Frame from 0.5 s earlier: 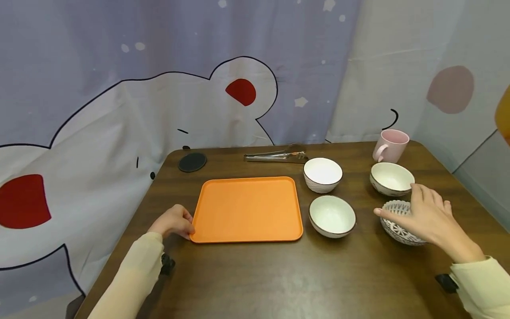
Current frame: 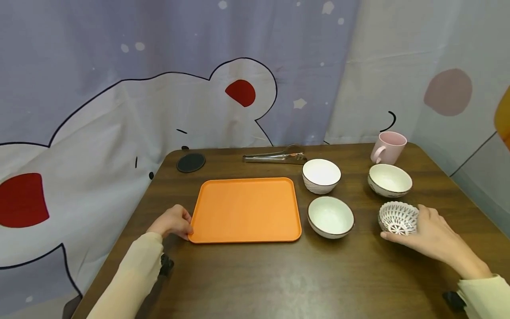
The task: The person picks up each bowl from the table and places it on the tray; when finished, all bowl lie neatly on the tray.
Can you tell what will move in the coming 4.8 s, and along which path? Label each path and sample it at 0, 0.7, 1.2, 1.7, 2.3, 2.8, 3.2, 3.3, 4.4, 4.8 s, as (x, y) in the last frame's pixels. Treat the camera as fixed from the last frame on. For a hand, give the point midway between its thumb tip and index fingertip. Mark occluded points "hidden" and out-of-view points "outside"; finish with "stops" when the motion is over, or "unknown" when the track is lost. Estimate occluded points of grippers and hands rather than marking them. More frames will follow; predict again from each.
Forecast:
white lattice-patterned bowl: (399, 221) (401, 221) (397, 218) (391, 210) (377, 201) (356, 195) (337, 195) (329, 195) (289, 190) (276, 190)
right hand: (398, 217) (397, 219) (394, 218) (386, 209) (372, 200) (352, 195) (333, 195) (327, 194) (287, 190) (275, 191)

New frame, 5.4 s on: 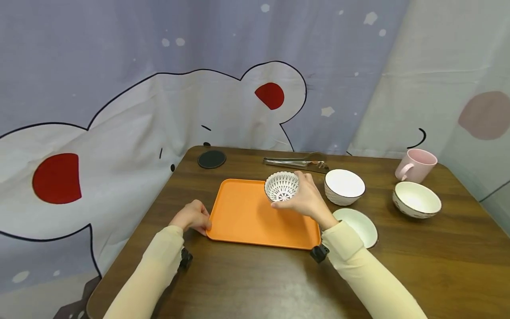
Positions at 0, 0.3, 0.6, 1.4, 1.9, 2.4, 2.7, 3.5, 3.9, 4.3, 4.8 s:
white lattice-patterned bowl: (282, 188) (274, 188) (266, 187) (248, 186) (241, 184) stops
right hand: (281, 188) (272, 187) (264, 186) (248, 184) (241, 183) (239, 180) (242, 169) (259, 170) (271, 170) (281, 172) (299, 171)

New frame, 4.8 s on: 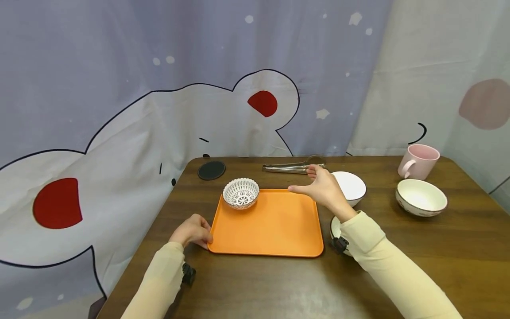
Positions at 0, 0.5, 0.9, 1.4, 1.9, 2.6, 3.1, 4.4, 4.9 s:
right hand: (295, 176) (314, 177) (328, 180) (348, 180) (373, 183) (403, 190) (418, 194) stops

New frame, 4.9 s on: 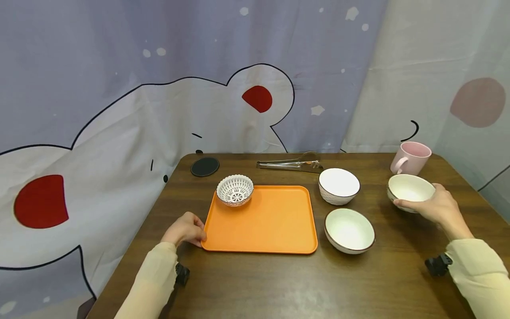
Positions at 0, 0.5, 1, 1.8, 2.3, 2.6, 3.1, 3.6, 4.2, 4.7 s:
cream bowl with dark rim: (410, 191) (405, 190) (397, 187) (376, 185) (359, 190) (343, 192) (325, 192) (312, 192) (301, 189) (290, 189)
right hand: (409, 193) (402, 191) (393, 188) (372, 189) (354, 193) (341, 194) (322, 193) (310, 194) (301, 190) (290, 190)

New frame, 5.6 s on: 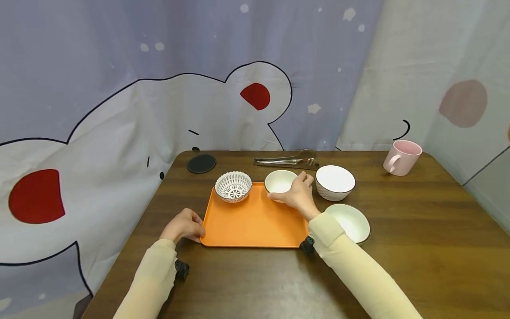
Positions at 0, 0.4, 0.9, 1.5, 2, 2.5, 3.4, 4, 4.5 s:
pale green bowl with dark rim: (347, 223) (347, 223) (347, 223) (347, 223) (347, 223) (345, 225) (334, 220) (314, 216) (294, 219)
right hand: (284, 182) (287, 182) (297, 187) (318, 197) (337, 211) (342, 223) (331, 218) (314, 215) (293, 217)

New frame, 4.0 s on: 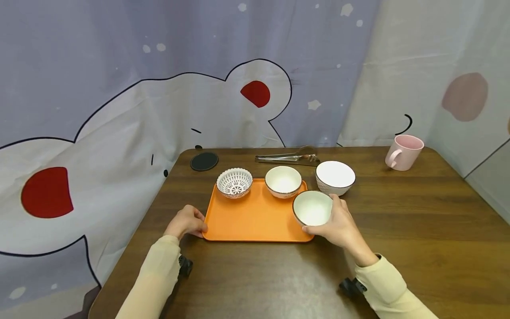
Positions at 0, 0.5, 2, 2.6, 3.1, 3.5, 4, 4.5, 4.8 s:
pale green bowl with dark rim: (313, 211) (293, 214) (247, 215) (232, 217) stops
right hand: (313, 210) (293, 212) (247, 212) (232, 215) (230, 215) (247, 205) (266, 198) (287, 191) (301, 184)

